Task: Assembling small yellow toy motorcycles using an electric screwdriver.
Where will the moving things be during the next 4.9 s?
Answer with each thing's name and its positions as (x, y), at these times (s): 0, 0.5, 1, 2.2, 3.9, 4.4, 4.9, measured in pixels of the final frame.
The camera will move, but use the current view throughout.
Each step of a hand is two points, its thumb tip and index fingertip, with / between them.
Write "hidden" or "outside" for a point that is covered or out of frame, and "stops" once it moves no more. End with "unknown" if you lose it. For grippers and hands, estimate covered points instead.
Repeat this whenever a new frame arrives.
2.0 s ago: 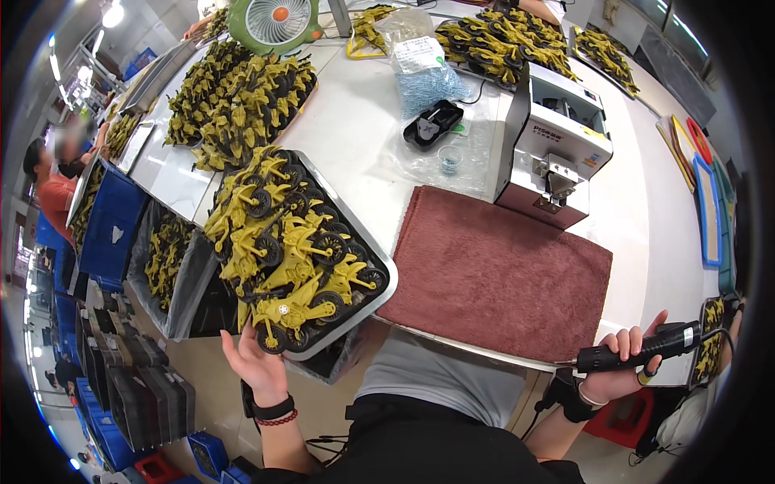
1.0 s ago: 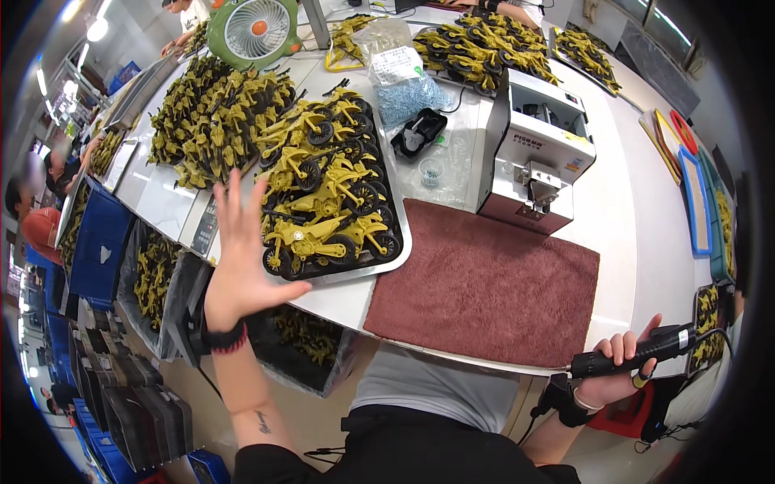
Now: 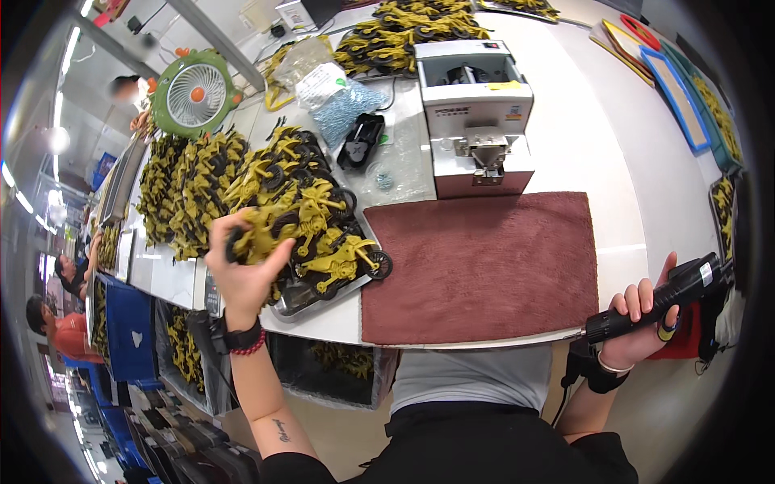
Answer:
black electric screwdriver: (654, 299) (656, 310) (674, 313) (650, 289) (670, 288) (559, 93) (539, 203)
yellow toy motorcycle: (260, 232) (547, 243) (537, 213) stops
yellow toy motorcycle: (257, 237) (541, 256) (455, 248) (445, 241) stops
yellow toy motorcycle: (260, 242) (547, 257) (532, 250) (516, 264) (550, 272) stops
yellow toy motorcycle: (254, 240) (542, 251) (521, 238) hidden (452, 300) (458, 293) (454, 291)
left hand: (286, 241)/(248, 225) (539, 281)/(553, 212) (460, 271)/(472, 229) (508, 321)/(516, 302) (420, 324)/(429, 290) (454, 314)/(448, 282) (457, 317)/(449, 283)
right hand: (676, 309)/(670, 250) (676, 323)/(674, 261) (692, 333)/(696, 267) (665, 295)/(667, 257) (719, 306)/(707, 236) (559, 20)/(544, 30) (594, 174)/(569, 151)

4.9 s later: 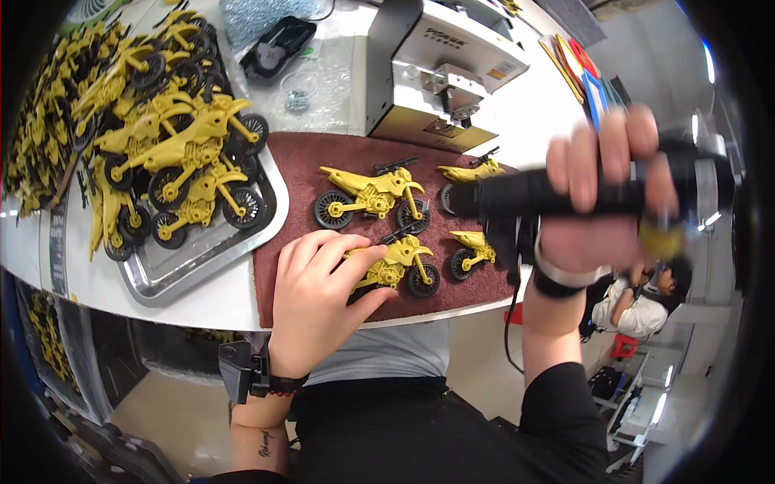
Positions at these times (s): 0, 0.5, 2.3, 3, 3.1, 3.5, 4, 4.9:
black electric screwdriver: (587, 189) (520, 313) (532, 261) (594, 183) (582, 252) (551, 308) (565, 273) (540, 298)
left hand: (383, 294)/(379, 251) (388, 293)/(383, 254) (383, 296)/(390, 253) (387, 294)/(391, 250) (386, 295)/(391, 249) (385, 295)/(391, 249) (385, 295)/(395, 249) (422, 295)/(432, 242)
right hand: (672, 193)/(641, 156) (540, 388)/(560, 317) (560, 328)/(560, 243) (668, 198)/(645, 162) (649, 277)/(642, 239) (580, 361)/(591, 308) (605, 355)/(612, 292) (617, 370)/(631, 291)

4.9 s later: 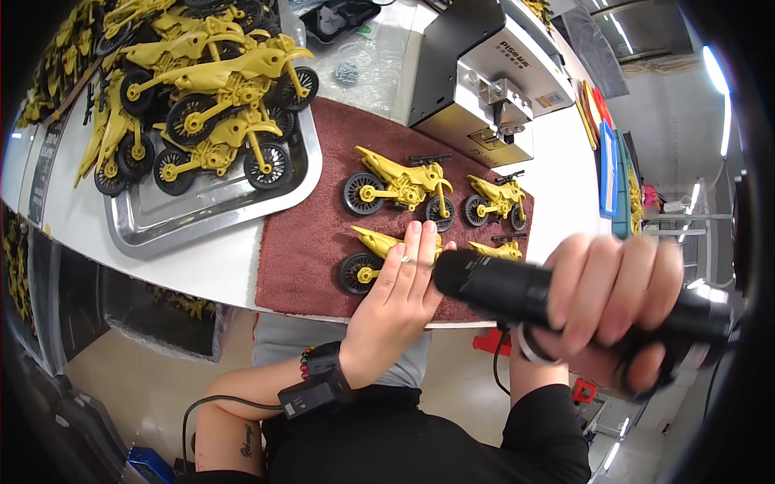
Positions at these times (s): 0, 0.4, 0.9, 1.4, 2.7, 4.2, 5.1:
black electric screwdriver: (579, 305) (524, 332) (622, 290) (624, 149) (640, 140) (650, 167) (593, 156)
left hand: (419, 299)/(443, 247) (431, 284)/(443, 243) (430, 288)/(445, 245) (422, 287)/(440, 244) (439, 327)/(460, 251) (406, 213)/(403, 183) (402, 215)/(410, 178)
right hand: (646, 370)/(656, 303) (542, 432)/(562, 355) (692, 350)/(697, 300) (687, 150)/(664, 128) (691, 147)/(672, 119) (707, 192)/(693, 163) (584, 140)/(575, 126)

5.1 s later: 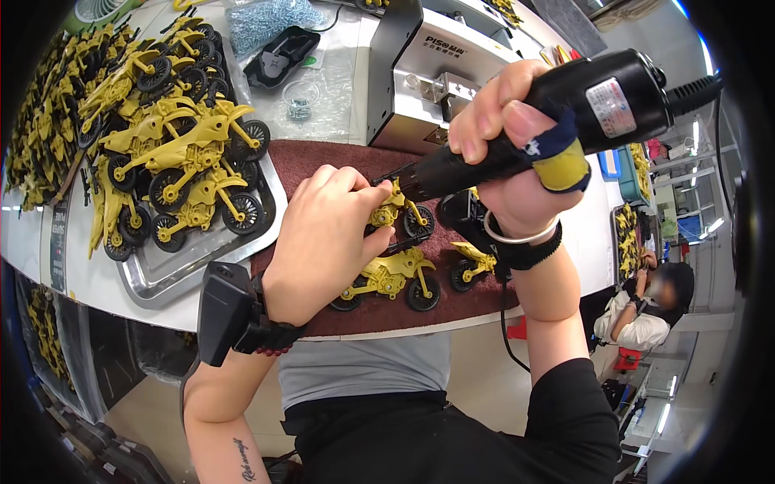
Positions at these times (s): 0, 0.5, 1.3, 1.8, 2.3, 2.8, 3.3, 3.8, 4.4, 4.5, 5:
black electric screwdriver: (539, 129) (626, 111) (581, 71) (590, 171) (558, 201) (631, 170) (583, 106) (461, 200) (616, 113) (608, 80) (554, 120)
right hand: (521, 116)/(514, 102) (704, 118)/(680, 101) (629, 41)/(589, 32) (649, 150)/(622, 131) (570, 203)/(559, 167) (726, 222)/(712, 168) (640, 79)/(610, 63) (438, 233)/(448, 151) (712, 128)/(689, 101) (675, 76)/(651, 61) (624, 78)/(595, 70)

